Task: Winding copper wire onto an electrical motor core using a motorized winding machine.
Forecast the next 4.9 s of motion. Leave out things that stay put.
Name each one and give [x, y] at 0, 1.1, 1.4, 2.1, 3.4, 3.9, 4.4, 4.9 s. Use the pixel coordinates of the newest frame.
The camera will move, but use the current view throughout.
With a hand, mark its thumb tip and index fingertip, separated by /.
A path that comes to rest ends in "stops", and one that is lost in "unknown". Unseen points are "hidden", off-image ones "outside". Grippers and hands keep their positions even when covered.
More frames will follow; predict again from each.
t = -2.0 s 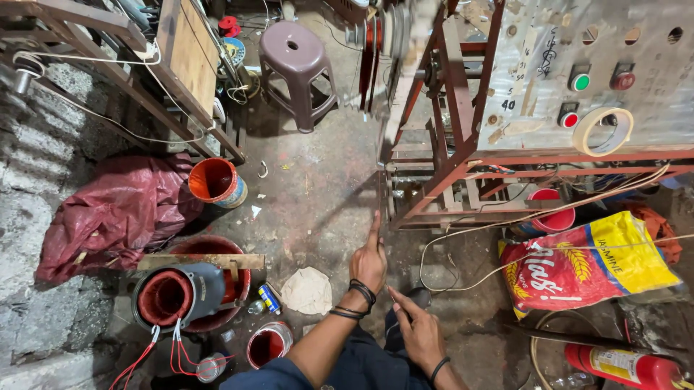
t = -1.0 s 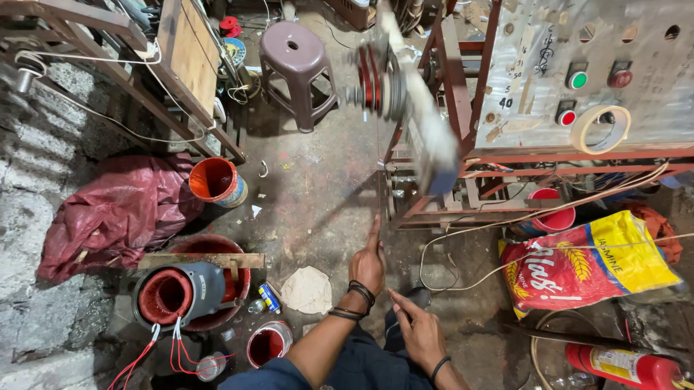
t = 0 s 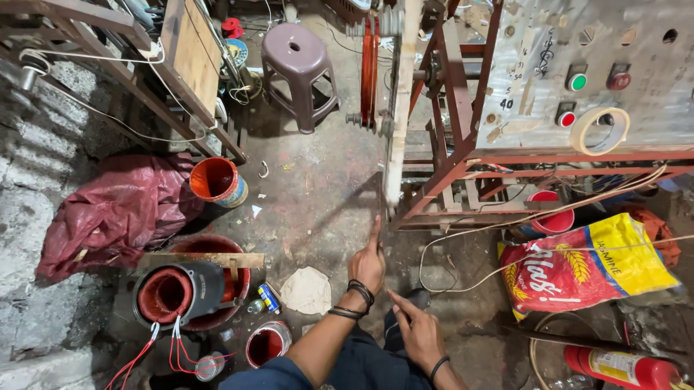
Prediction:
thin copper wire: [381, 217] [383, 217] [386, 221] [404, 248] [420, 274] [411, 237] [400, 245] [404, 251]
left hand: [379, 245]/[376, 218] [385, 242]/[380, 215] [386, 242]/[382, 215] [397, 225]/[407, 222] [421, 325]/[429, 328] [398, 190]/[406, 189] [388, 223]/[399, 218] [384, 220]/[397, 216]
right hand: [397, 309]/[389, 290] [400, 300]/[393, 283] [400, 302]/[391, 304] [408, 270]/[408, 254] [406, 206]/[402, 191] unknown

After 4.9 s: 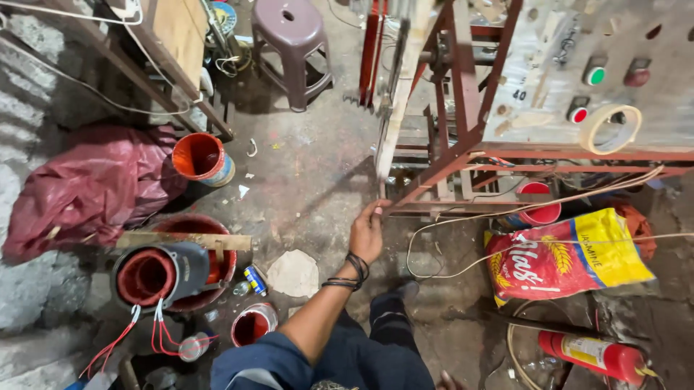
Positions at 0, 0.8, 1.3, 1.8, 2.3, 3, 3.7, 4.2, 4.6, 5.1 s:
thin copper wire: [395, 238] [381, 218] [384, 209] [383, 200] [383, 202] [382, 205] stops
left hand: [378, 208]/[390, 204] [377, 215]/[389, 214] [380, 215]/[381, 193] [380, 223]/[377, 193] [381, 227]/[378, 197] [380, 230]/[378, 199] [377, 229]/[374, 200] stops
right hand: [438, 366]/[435, 375] [393, 300]/[392, 326] [396, 297]/[395, 322] [389, 295]/[387, 320] [391, 295]/[390, 321] [389, 296]/[387, 322] stops

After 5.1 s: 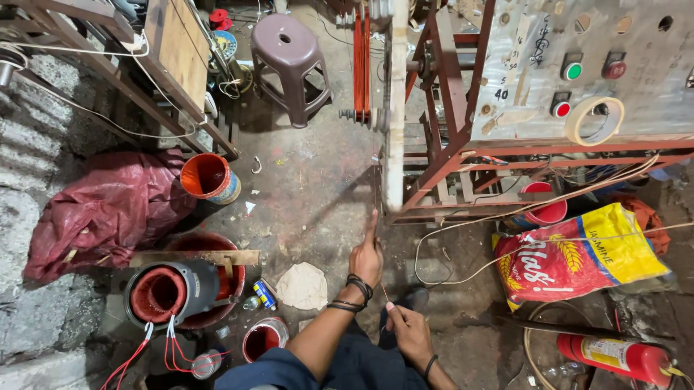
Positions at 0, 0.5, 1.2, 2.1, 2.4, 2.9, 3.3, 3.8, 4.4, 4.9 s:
left hand: [377, 240]/[372, 212] [376, 232]/[371, 203] [375, 236]/[369, 207] [378, 234]/[373, 207] [378, 232]/[373, 204] [378, 224]/[372, 197] [376, 237]/[371, 210] [375, 235]/[370, 207] stops

